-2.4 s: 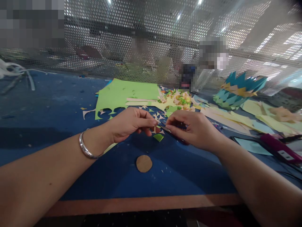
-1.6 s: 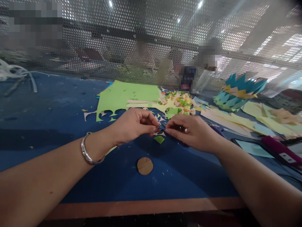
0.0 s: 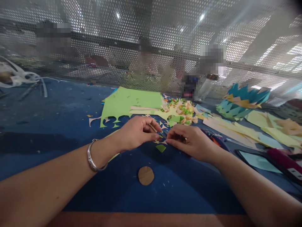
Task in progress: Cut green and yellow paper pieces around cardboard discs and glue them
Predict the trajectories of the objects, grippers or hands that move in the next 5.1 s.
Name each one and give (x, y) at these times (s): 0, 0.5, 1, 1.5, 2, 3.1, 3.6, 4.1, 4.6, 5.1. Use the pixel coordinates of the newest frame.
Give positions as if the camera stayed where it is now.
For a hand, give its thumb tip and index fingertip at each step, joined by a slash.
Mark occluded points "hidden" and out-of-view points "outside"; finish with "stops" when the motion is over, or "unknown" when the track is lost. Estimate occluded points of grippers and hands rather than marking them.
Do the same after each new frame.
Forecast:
left hand: (162, 138)/(162, 132) (161, 140)/(162, 135) (161, 134)/(161, 130) (161, 137)/(160, 129) (161, 136)/(158, 123) (160, 126)/(152, 116) (166, 131)/(157, 121) (168, 137)/(161, 124) (167, 141)/(163, 127) (164, 140)/(162, 134)
right hand: (168, 141)/(170, 143) (167, 143)/(169, 144) (170, 139)/(171, 141) (170, 138)/(172, 141) (170, 138)/(172, 141) (172, 133)/(172, 134) (169, 135)/(167, 133) (169, 136)/(167, 135) (169, 137)/(166, 136) (168, 138)/(166, 137)

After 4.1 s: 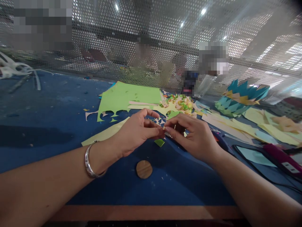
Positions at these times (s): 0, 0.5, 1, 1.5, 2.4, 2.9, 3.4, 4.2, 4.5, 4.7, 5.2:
folded pale yellow paper piece: (163, 129) (163, 130) (162, 129) (161, 128) (164, 126) (165, 127) (165, 128) (153, 125) (151, 126) (152, 125) (162, 124)
folded green paper piece: (159, 143) (159, 143) (159, 143) (159, 143) (159, 143) (159, 143) (159, 143) (159, 143) (159, 141) (160, 133) (164, 125)
left hand: (166, 131)/(159, 118) (165, 134)/(162, 120) (163, 134)/(161, 128) (163, 129)/(159, 125) (167, 128)/(163, 123) (166, 131)/(163, 120) (170, 132)/(161, 117) (156, 130)/(156, 121) (153, 131)/(155, 118) (155, 124)/(155, 110) (165, 119)/(161, 118)
right hand: (168, 130)/(166, 129) (167, 130)/(164, 130) (166, 131)/(164, 131) (168, 130)/(165, 129) (169, 129)/(167, 130) (170, 128)/(168, 129) (169, 128)/(167, 129) (164, 141)/(166, 144) (165, 143)/(167, 146) (166, 135)/(168, 139) (167, 132)/(166, 131)

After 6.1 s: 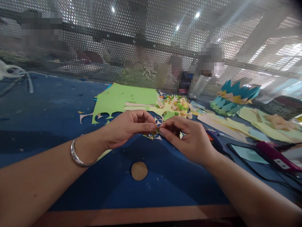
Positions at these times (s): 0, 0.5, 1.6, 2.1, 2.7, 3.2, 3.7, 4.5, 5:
folded pale yellow paper piece: (157, 128) (157, 131) (158, 132) (158, 134) (157, 136) (152, 147) (154, 141) (159, 131) (159, 131)
folded green paper piece: (157, 130) (155, 134) (158, 131) (158, 134) (158, 136) (151, 148) (153, 141) (159, 131) (159, 131)
left hand: (159, 127)/(156, 125) (160, 132)/(157, 127) (158, 135)/(157, 126) (158, 136)/(158, 131) (158, 134)/(156, 132) (153, 143)/(153, 140) (156, 133)/(155, 133) (150, 129)/(157, 130) (153, 128)/(157, 129)
right hand: (162, 132)/(161, 130) (162, 134)/(160, 135) (165, 133)/(164, 135) (164, 135)/(161, 133) (163, 137)/(161, 138) (159, 148)/(152, 143) (161, 143)/(156, 140) (166, 134)/(161, 130) (166, 134)/(161, 131)

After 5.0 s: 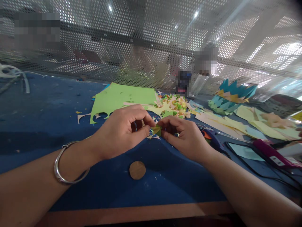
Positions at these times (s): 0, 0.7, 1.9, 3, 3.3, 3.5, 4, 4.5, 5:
left hand: (150, 128)/(154, 128) (150, 128)/(154, 130) (155, 134)/(152, 131) (158, 136)/(154, 132) (156, 134)/(153, 132) (152, 133)/(151, 133) (150, 136)/(153, 136) (150, 133)/(150, 133) (151, 132)/(153, 132)

